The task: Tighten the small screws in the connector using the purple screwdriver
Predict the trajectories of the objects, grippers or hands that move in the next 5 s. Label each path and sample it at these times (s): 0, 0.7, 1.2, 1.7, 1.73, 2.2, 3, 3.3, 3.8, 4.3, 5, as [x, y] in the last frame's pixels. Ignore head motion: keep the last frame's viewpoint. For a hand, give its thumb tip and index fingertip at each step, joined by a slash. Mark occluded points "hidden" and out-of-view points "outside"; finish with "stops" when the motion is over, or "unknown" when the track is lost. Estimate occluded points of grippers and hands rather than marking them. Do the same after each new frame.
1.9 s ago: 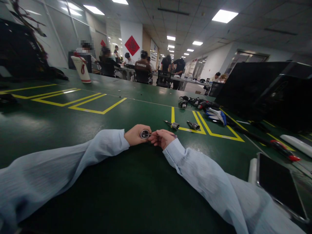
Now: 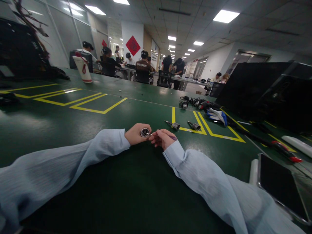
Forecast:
metal cylindrical connector: [145, 132] [144, 131] [144, 132] [145, 134] [145, 134] [144, 132] [147, 143] [141, 137] [142, 136] [142, 128] [143, 131]
left hand: [152, 138]/[149, 137] [152, 138]/[149, 135] [152, 138]/[148, 137] [152, 138]/[149, 138] [152, 138]/[149, 138] [153, 139]/[149, 136] [151, 146]/[151, 143] [156, 158]/[150, 143] [156, 154]/[149, 144] [145, 132]/[146, 128] [146, 135]/[150, 128]
right hand: [155, 130]/[154, 135] [156, 130]/[154, 134] [155, 130]/[153, 135] [155, 131]/[153, 136] [155, 131]/[154, 136] [156, 130]/[155, 136] [159, 132]/[159, 134] [155, 137]/[155, 137] [158, 135]/[158, 134] [159, 130]/[159, 141] [155, 130]/[156, 138]

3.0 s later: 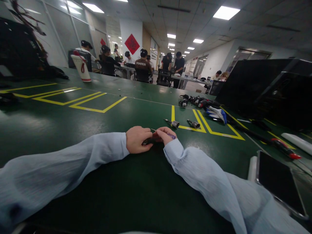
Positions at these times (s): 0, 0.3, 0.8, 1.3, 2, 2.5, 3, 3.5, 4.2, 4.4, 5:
metal cylindrical connector: [146, 141] [140, 135] [141, 134] [140, 127] [142, 129] stops
purple screwdriver: [166, 135] [163, 136] [165, 135] [167, 133] [161, 130] [164, 131] [160, 133] [159, 134] [161, 131] [160, 132] [163, 131]
left hand: [150, 143]/[149, 141] [154, 155]/[148, 141] [154, 152]/[148, 142] [144, 130]/[145, 126] [145, 133]/[149, 126] [143, 131]/[146, 122] [145, 131]/[147, 122] stops
right hand: [157, 130]/[158, 132] [153, 135]/[154, 135] [157, 133]/[156, 132] [157, 127]/[157, 138] [154, 127]/[155, 136] [155, 126]/[155, 132] [151, 129]/[149, 131] [149, 130]/[147, 133] [151, 128]/[152, 139] [150, 129]/[151, 141] [155, 126]/[153, 131]

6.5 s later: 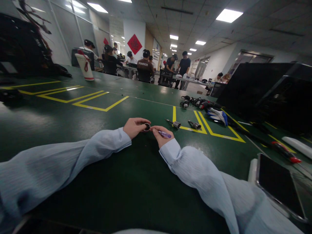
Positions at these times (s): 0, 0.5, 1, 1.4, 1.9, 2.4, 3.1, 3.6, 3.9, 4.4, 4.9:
metal cylindrical connector: [147, 127] [147, 127] [147, 126] [147, 126] [146, 127] [146, 126] [144, 131] [142, 138] [141, 138] [139, 138] [141, 135]
purple screwdriver: [162, 133] [160, 135] [161, 134] [161, 134] [164, 132] [163, 131] [162, 129] [167, 135] [163, 140] [161, 143] [160, 143]
left hand: [150, 127]/[151, 123] [150, 127]/[151, 123] [149, 126]/[150, 122] [150, 127]/[150, 123] [150, 127]/[150, 123] [149, 126]/[149, 122] [145, 133]/[144, 125] [144, 140]/[143, 132] [144, 139]/[143, 132] [142, 136]/[144, 132] [144, 134]/[145, 129]
right hand: [153, 129]/[150, 129] [153, 131]/[149, 130] [154, 129]/[150, 128] [153, 130]/[150, 128] [155, 128]/[152, 131] [151, 129]/[151, 141] [150, 128]/[151, 138] [156, 130]/[152, 139] [150, 135]/[146, 143] [148, 138]/[145, 145] [148, 137]/[146, 142]

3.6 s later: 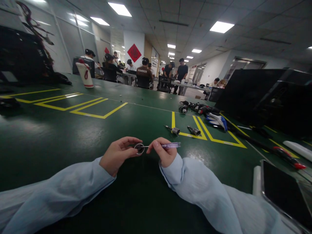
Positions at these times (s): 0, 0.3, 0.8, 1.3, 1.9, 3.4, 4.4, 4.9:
metal cylindrical connector: [139, 149] [138, 150] [136, 149] [138, 146] [137, 146] [141, 147] [139, 148] [135, 137]
purple screwdriver: [165, 146] [161, 152] [158, 156] [158, 155] [157, 153] [151, 168] [153, 170] [159, 151]
left hand: [141, 151]/[141, 142] [141, 151]/[140, 143] [139, 148]/[141, 143] [141, 145]/[142, 140] [141, 144]/[141, 140] [144, 150]/[142, 142] [142, 147]/[140, 142] [138, 136]/[136, 132]
right hand: [154, 141]/[149, 150] [148, 147]/[143, 155] [145, 151]/[141, 158] [145, 149]/[143, 154] [145, 148]/[141, 155] [139, 158]/[138, 160] [140, 159]/[139, 160] [148, 146]/[145, 150]

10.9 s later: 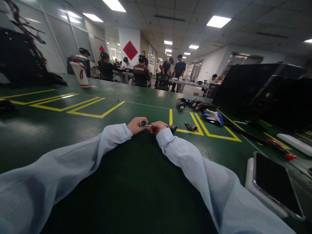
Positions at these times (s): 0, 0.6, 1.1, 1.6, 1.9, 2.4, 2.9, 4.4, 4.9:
metal cylindrical connector: [142, 124] [144, 124] [143, 125] [142, 122] [142, 122] [139, 133] [132, 148] [131, 151] [130, 150]
purple screwdriver: [156, 126] [158, 127] [159, 126] [156, 126] [155, 125] [153, 131] [152, 143] [157, 146] [154, 149]
left hand: [148, 128]/[146, 126] [150, 128]/[147, 127] [148, 128]/[147, 127] [149, 127]/[146, 125] [150, 127]/[146, 124] [147, 135]/[144, 135] [143, 157]/[138, 159] [129, 154]/[140, 153] [131, 155]/[138, 153]
right hand: [151, 124]/[151, 126] [149, 124]/[150, 126] [151, 125]/[152, 125] [150, 125]/[151, 124] [151, 122]/[154, 123] [152, 127]/[154, 128] [153, 141]/[154, 142] [140, 140]/[145, 155] [137, 144]/[143, 159]

